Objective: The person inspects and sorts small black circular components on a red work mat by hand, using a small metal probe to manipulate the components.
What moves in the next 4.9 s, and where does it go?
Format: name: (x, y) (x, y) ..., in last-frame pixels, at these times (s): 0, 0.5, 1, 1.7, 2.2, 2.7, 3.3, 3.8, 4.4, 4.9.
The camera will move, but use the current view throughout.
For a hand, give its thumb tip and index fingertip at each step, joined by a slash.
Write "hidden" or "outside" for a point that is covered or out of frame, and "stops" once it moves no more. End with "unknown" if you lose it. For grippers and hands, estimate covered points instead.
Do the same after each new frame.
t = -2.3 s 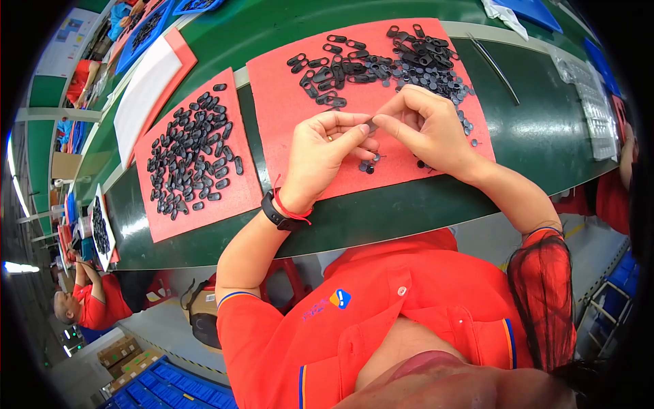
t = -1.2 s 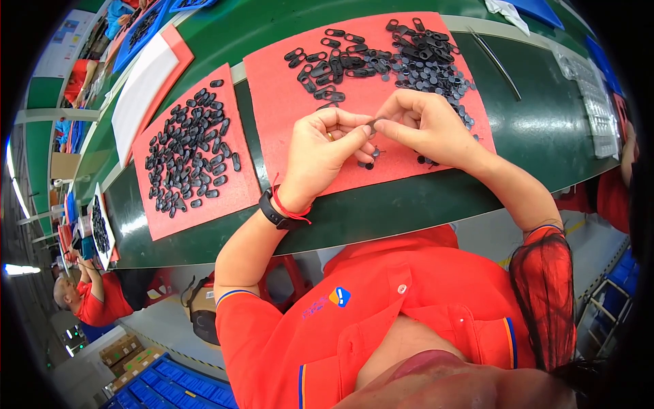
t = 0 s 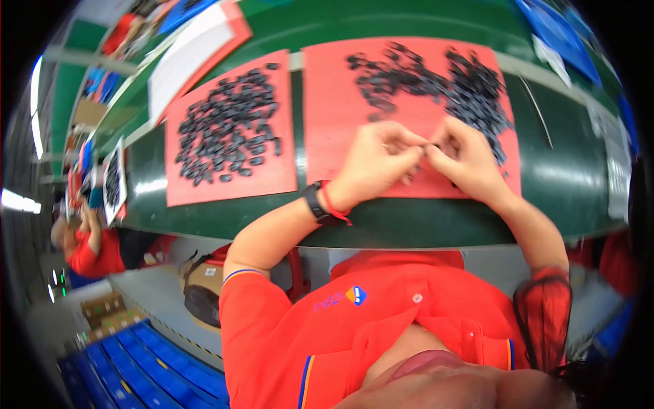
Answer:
black oval plastic frame: (387, 106) (387, 106) (387, 106) (387, 106) (387, 106) (387, 106) (389, 108) (399, 136) (405, 127) (407, 123)
left hand: (421, 149)/(423, 144) (426, 152)/(426, 148) (425, 151)/(425, 148) (247, 104)/(248, 98) (469, 281)/(495, 285) (390, 214)/(439, 196) (385, 112)/(385, 104) (399, 127)/(404, 116) (401, 120)/(403, 112) (404, 115)/(406, 108)
right hand: (430, 148)/(439, 148) (436, 148)/(444, 151) (438, 145)/(445, 149) (421, 154)/(422, 146) (418, 163)/(422, 158) (417, 167)/(421, 154) (406, 177)/(409, 161) (405, 170)/(403, 158) (427, 158)/(420, 147) (429, 143)/(422, 135)

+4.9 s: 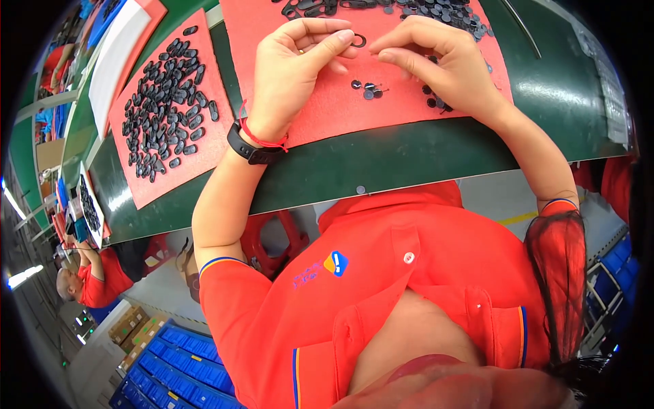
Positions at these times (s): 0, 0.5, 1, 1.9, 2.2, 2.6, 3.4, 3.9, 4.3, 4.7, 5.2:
black oval plastic frame: (355, 40) (371, 46) (370, 42) (373, 48) (372, 51) (376, 51) (391, 59) hidden hidden hidden hidden
left hand: (348, 31)/(350, 24) (358, 43)/(361, 34) (358, 42)/(364, 35) (365, 49)/(370, 40) (369, 52)/(371, 46) (370, 54)/(371, 47) (383, 64)/(383, 58) (272, 17)/(277, 7) (136, 83)/(134, 82) (115, 125)/(113, 128) (124, 83)/(119, 83)
right hand: (389, 58)/(378, 49) (392, 55)/(392, 51) (393, 44)/(388, 35) (387, 44)/(393, 42) (386, 48)/(394, 45) (388, 53)/(387, 45) (392, 62)/(402, 61) (401, 69)/(404, 60) (383, 195)/(362, 193) (391, 188)/(363, 188) (390, 180)/(373, 176)

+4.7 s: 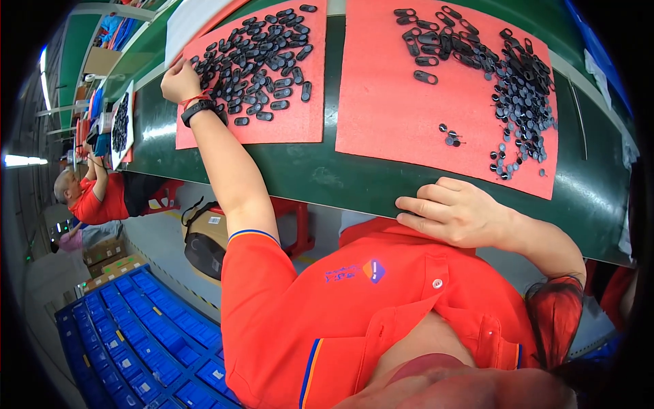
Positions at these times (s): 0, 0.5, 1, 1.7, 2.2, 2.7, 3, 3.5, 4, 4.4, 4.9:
black oval plastic frame: (425, 77) (425, 77) (426, 77) (460, 103) (461, 110) (461, 115) (459, 119) (465, 115) (463, 118) stops
left hand: (187, 59)/(183, 61) (220, 24)/(214, 22) (423, 74)/(424, 63) (456, 105)/(460, 94) (452, 106)/(461, 98) (452, 113)/(459, 107) (451, 116)/(457, 110) (459, 115)/(463, 108) (456, 117)/(461, 112) stops
right hand: (430, 223)/(409, 214) (432, 216)/(421, 207) (453, 160)/(457, 148) (475, 126)/(471, 116) (471, 115)/(475, 115) (469, 118)/(476, 119) (467, 118)/(479, 122) (473, 115)/(478, 124) (468, 120)/(478, 130) (466, 123)/(470, 130) (467, 124)/(473, 130)

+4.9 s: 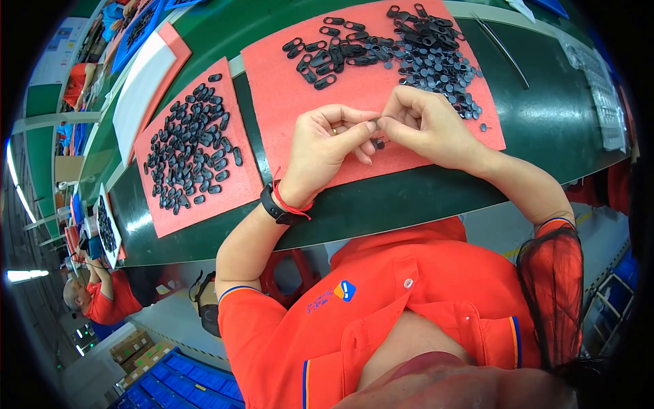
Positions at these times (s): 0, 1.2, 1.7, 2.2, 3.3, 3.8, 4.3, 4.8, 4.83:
black oval plastic frame: (376, 124) (380, 131) (168, 106) hidden hidden hidden hidden hidden hidden
black oval plastic frame: (325, 82) (325, 82) (325, 82) (325, 82) (324, 85) (347, 97) (366, 108) stops
left hand: (371, 122)/(376, 117) (375, 129)/(375, 122) (166, 108)/(166, 102) (160, 118)/(156, 123) (328, 86)/(326, 73) (342, 99)/(344, 89) (357, 106)/(363, 99) stops
right hand: (384, 122)/(394, 123) (386, 126)/(395, 127) (386, 133)/(386, 129) (384, 139)/(384, 133) (390, 137)/(398, 132) (391, 126)/(388, 124) (391, 109)/(382, 98) stops

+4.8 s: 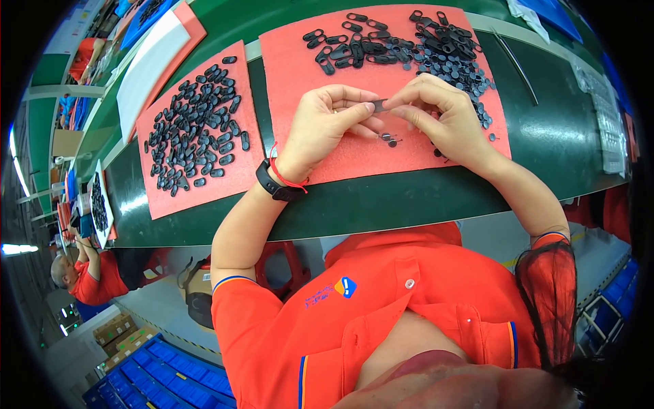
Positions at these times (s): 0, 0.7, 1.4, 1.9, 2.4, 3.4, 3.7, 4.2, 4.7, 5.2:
black oval plastic frame: (378, 105) (381, 109) (383, 112) (382, 111) (389, 113) (392, 123) (393, 126) (394, 128) (269, 69) hidden
left hand: (369, 101)/(376, 96) (374, 108)/(379, 102) (377, 109)/(383, 103) (377, 109)/(382, 104) (383, 113)/(385, 106) (384, 125)/(383, 116) (388, 127)/(387, 118) (384, 130)/(384, 121) (262, 76)/(266, 67) (222, 113)/(223, 107)
right hand: (403, 109)/(394, 99) (395, 106)/(400, 104) (394, 109)/(405, 108) (393, 107)/(400, 101) (398, 116)/(400, 110) (398, 127)/(404, 124) (397, 127)/(409, 126) (400, 127)/(408, 127) (398, 126)/(397, 117) (398, 129)/(398, 122)

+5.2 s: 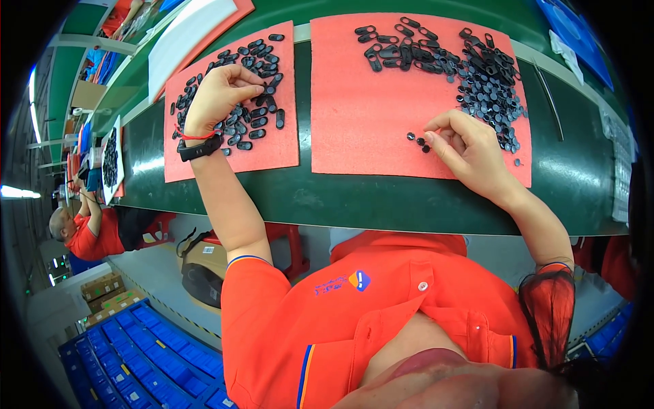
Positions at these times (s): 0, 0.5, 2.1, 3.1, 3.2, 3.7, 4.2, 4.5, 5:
black oval plastic frame: (375, 64) (375, 64) (412, 109) (419, 114) (420, 112) (419, 111) stops
left hand: (259, 87)/(261, 82) (360, 65)/(352, 47) (412, 115)/(405, 112) (415, 111)/(414, 109) (416, 110)/(415, 109) (413, 111)/(413, 105) stops
right hand: (433, 137)/(433, 129) (426, 144)/(429, 134) (423, 153)/(425, 144) (424, 143)/(431, 137) (426, 138)/(433, 132) (432, 139)/(436, 136) (430, 137)/(425, 127) (432, 133)/(424, 128) (439, 124)/(435, 118)

